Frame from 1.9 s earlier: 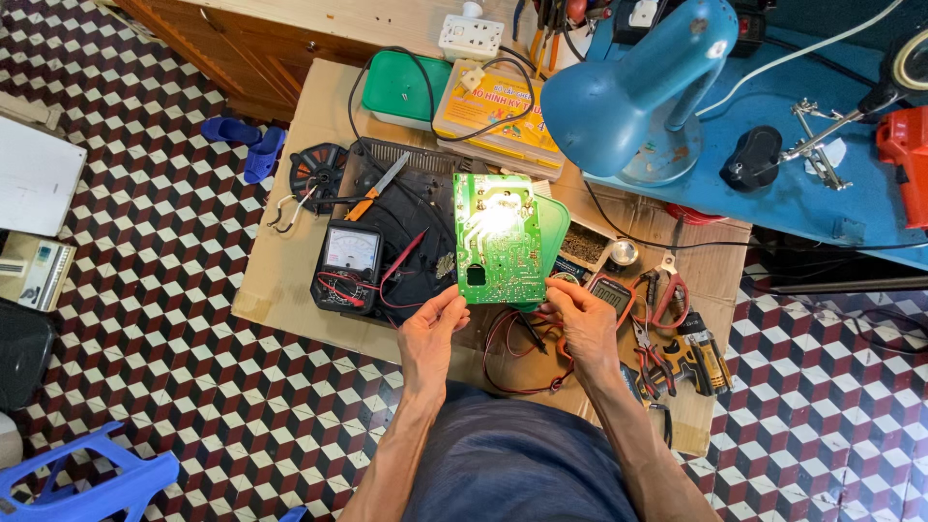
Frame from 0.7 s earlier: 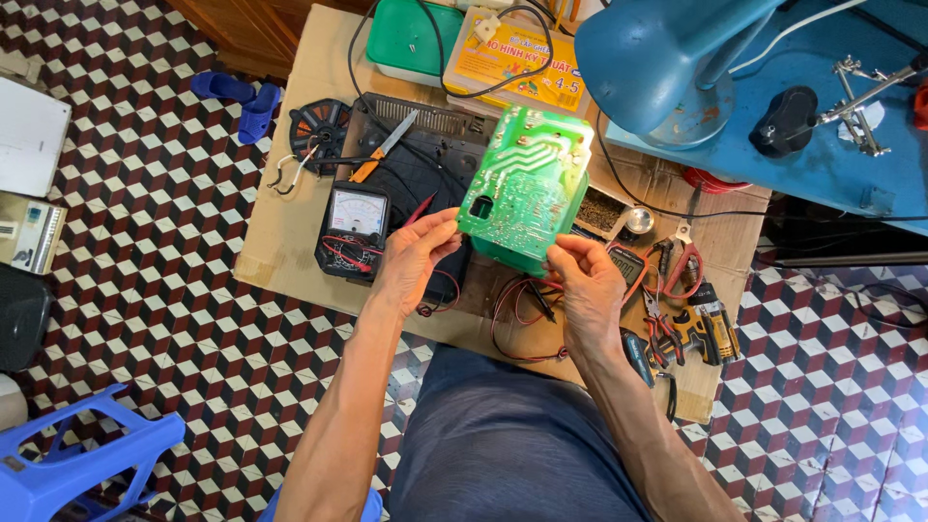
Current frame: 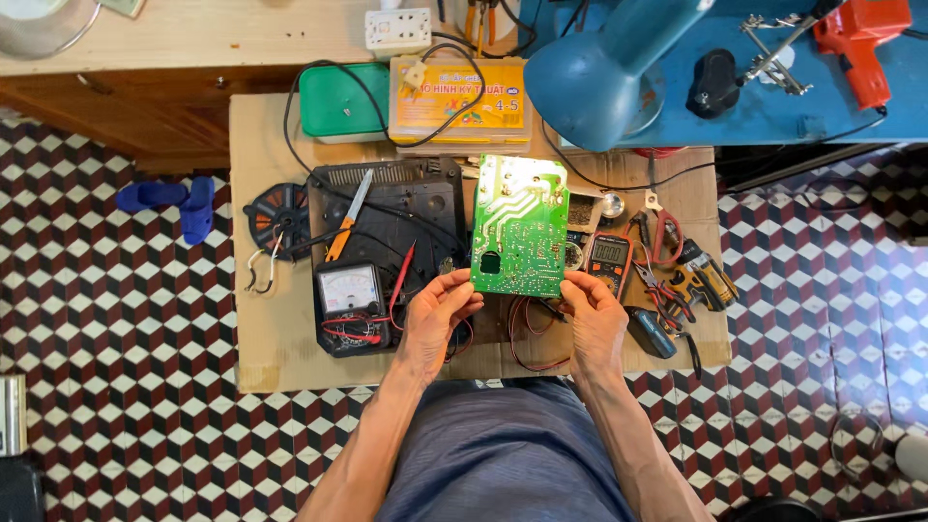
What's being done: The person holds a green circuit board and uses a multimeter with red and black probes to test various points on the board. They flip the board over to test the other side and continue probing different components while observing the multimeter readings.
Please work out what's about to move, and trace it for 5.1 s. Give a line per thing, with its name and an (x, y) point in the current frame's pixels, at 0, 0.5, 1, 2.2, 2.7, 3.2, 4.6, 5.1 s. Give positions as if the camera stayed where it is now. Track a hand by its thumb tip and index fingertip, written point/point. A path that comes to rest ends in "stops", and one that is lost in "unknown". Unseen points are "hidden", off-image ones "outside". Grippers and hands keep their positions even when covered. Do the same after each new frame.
green circuit board: (519, 226) (511, 221) (511, 226) (511, 223) (524, 232) (526, 236) (505, 245) (502, 241)
left hand: (466, 287)/(472, 275) (474, 291)/(476, 278) (488, 292)/(484, 281) (492, 294)/(489, 285) (499, 300)/(497, 291) (504, 303)/(501, 293) (524, 316)/(516, 310) (515, 316)/(507, 309)
right hand: (566, 285)/(564, 274) (572, 265)/(566, 255) (572, 250)/(565, 243) (566, 233)/(562, 228) (575, 250)/(572, 243) (575, 250)/(572, 247) (563, 238)/(557, 230) (630, 230)/(625, 229)

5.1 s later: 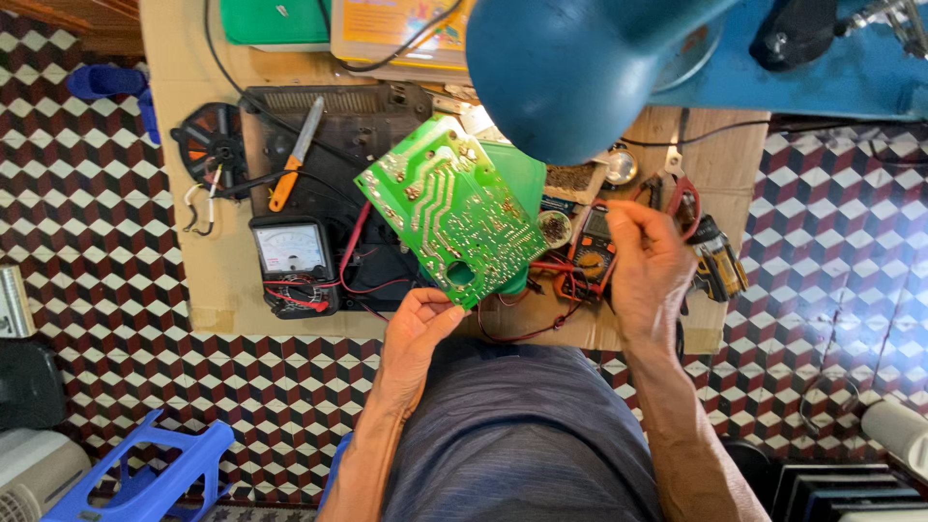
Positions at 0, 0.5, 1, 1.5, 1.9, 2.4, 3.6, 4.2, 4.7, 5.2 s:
green circuit board: (451, 212) (451, 207) (450, 217) (437, 223) (437, 220) (437, 219) (442, 217) (440, 215) (435, 216) (432, 217)
red multimeter probe: (551, 267) (551, 267) (549, 279) (611, 338) (567, 256) (529, 265) (538, 261) (533, 262) stops
left hand: (454, 313)/(450, 297) (449, 305)/(447, 293) (406, 300)/(417, 300) (421, 253)/(414, 209) (469, 260)/(454, 172) (482, 235)/(455, 131) (486, 232)/(464, 139) (484, 230)/(461, 136) stops
right hand: (618, 215)/(615, 208) (562, 293)/(553, 302) (555, 272)/(547, 272) (638, 342)/(626, 298) (570, 256)/(555, 237) (511, 250)/(521, 241) (514, 243)/(526, 234) (506, 245)/(517, 236) stops

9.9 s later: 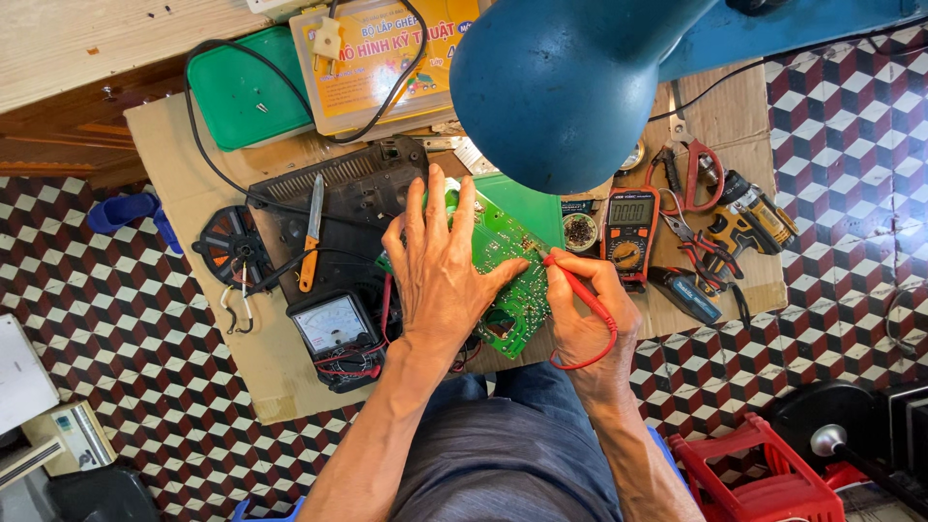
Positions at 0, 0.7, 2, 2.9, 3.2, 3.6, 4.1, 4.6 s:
green circuit board: (471, 267) (481, 262) (470, 284) (485, 271) (483, 261) (485, 253) stops
red multimeter probe: (580, 290) (615, 299) (543, 294) (586, 283) (636, 238) (632, 230) (623, 234) (621, 233)
left hand: (521, 266)/(464, 179) (435, 229)/(389, 187) (474, 319)/(475, 315) (512, 305)/(467, 297) (505, 303)/(447, 283) (499, 299)/(444, 264) stops
right hand: (554, 273)/(560, 258) (589, 284)/(601, 262) (553, 319)/(532, 294) (573, 284)/(560, 270) (621, 246)/(609, 208) (600, 235)/(593, 222) (591, 238)/(586, 230) (583, 239)/(581, 230)

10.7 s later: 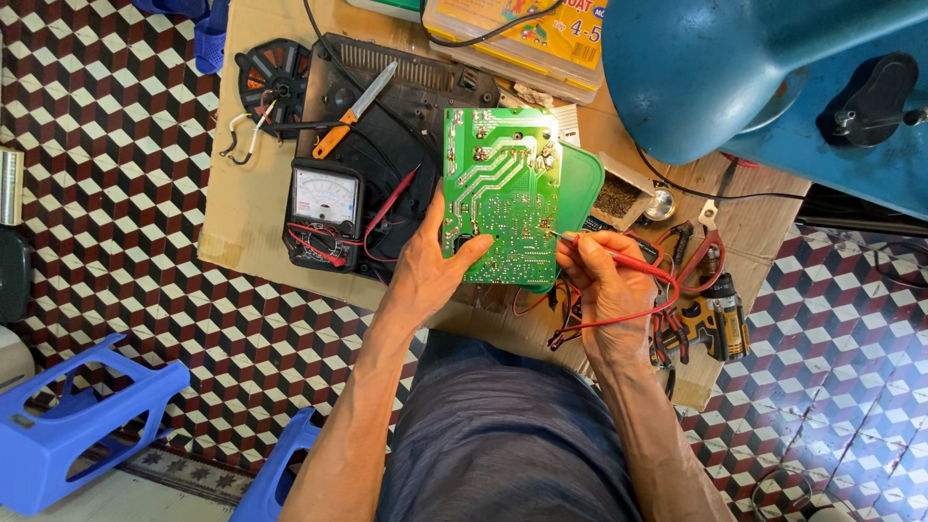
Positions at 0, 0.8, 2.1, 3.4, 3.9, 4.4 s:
left hand: (487, 241)/(444, 178) (488, 239)/(446, 183) (487, 238)/(442, 181) (486, 236)/(439, 178) (486, 235)/(441, 177) (546, 287)/(527, 229)

